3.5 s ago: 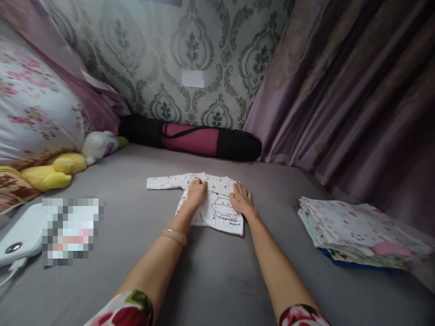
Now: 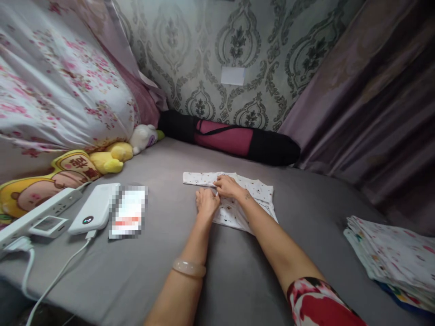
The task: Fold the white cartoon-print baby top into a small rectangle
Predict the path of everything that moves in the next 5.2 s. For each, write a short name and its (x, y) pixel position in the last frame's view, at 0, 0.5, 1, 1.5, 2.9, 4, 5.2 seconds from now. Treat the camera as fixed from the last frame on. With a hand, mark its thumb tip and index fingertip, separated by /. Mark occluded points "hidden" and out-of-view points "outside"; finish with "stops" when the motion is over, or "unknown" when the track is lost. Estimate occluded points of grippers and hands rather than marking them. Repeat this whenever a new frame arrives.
left hand: (216, 195)/(214, 198) (217, 189)/(217, 183) (230, 200)/(233, 190) (234, 202)/(233, 194) (228, 200)/(231, 191) (229, 200)/(231, 190) (223, 197)/(224, 194)
right hand: (219, 188)/(213, 189) (180, 181)/(183, 179) (190, 174)/(189, 173) (243, 171)/(242, 168) (257, 187)/(253, 181) (240, 188)/(246, 181) (226, 172)/(224, 168)

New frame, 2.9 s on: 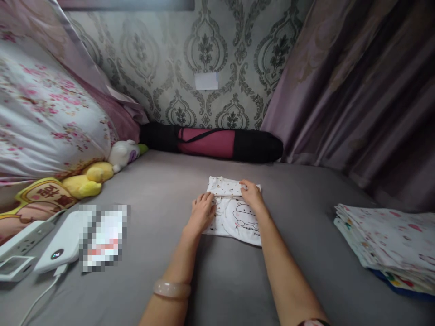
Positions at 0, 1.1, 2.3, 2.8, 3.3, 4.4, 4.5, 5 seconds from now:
left hand: (213, 206)/(217, 197) (215, 206)/(217, 196) (208, 205)/(210, 201) (207, 201)/(209, 204) (205, 203)/(210, 200) (208, 201)/(213, 195) (208, 202)/(214, 197) (210, 204)/(214, 198)
right hand: (243, 189)/(239, 182) (226, 192)/(232, 184) (211, 178)/(210, 174) (211, 177)/(209, 176) (211, 186)/(207, 179) (218, 184)/(219, 176) (224, 185)/(227, 176) (235, 186)/(237, 178)

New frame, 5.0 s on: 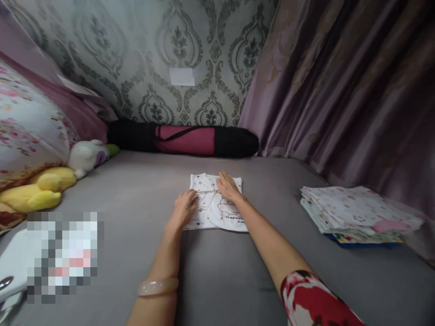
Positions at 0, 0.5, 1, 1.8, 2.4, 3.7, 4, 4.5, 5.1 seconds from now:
white cartoon-print baby top: (215, 202) (215, 202) (215, 202) (215, 202) (215, 202) (216, 201) (217, 201) (220, 221) (220, 200)
left hand: (195, 200)/(199, 194) (194, 200)/(197, 194) (195, 202)/(199, 197) (199, 201)/(199, 196) (183, 214)/(177, 211) (184, 223)/(193, 215) (185, 223)/(196, 220) (182, 248)/(195, 246) (192, 191)/(195, 190)
right hand: (218, 180)/(219, 173) (226, 182)/(229, 177) (212, 186)/(213, 176) (231, 199)/(232, 187) (249, 217)/(249, 212) (247, 223)/(233, 219) (249, 222)/(234, 220) (262, 247)/(245, 246) (244, 192)/(242, 189)

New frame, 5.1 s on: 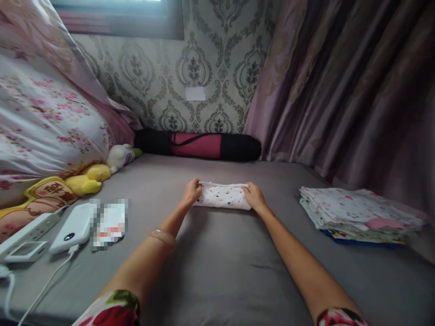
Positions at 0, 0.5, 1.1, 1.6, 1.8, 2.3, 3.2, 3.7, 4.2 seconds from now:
left hand: (199, 185)/(202, 185) (201, 184)/(202, 184) (201, 184)/(199, 185) (198, 183)/(195, 182) (209, 186)/(208, 183) (217, 194)/(216, 186) (211, 192)/(209, 185) (202, 190)/(202, 184) (201, 191)/(202, 186)
right hand: (244, 188)/(243, 186) (243, 186)/(244, 187) (243, 187)/(246, 189) (245, 186)/(246, 191) (238, 187)/(237, 186) (219, 195)/(216, 187) (231, 191)/(233, 185) (234, 192)/(238, 185) (228, 191)/(230, 185)

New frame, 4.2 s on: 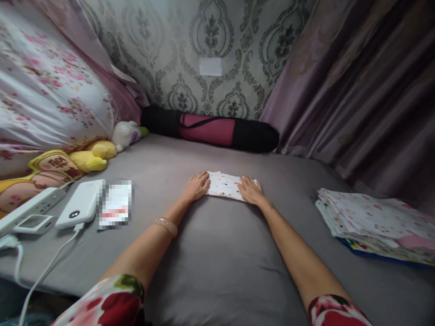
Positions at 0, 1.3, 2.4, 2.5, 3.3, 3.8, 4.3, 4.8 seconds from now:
white cartoon-print baby top: (225, 186) (225, 186) (225, 186) (225, 186) (225, 186) (231, 188) (232, 188) (236, 187)
left hand: (209, 181)/(211, 175) (202, 176)/(206, 171) (215, 188)/(217, 180) (215, 188)/(217, 180) (214, 182)/(215, 179) (213, 177)/(215, 174) (213, 176)/(214, 175) (212, 170)/(213, 168)
right hand: (239, 184)/(241, 178) (206, 179)/(209, 171) (224, 183)/(226, 175) (228, 184)/(231, 175) (244, 187)/(249, 182) (254, 182)/(251, 183) (255, 183)/(253, 175) (260, 186)/(253, 181)

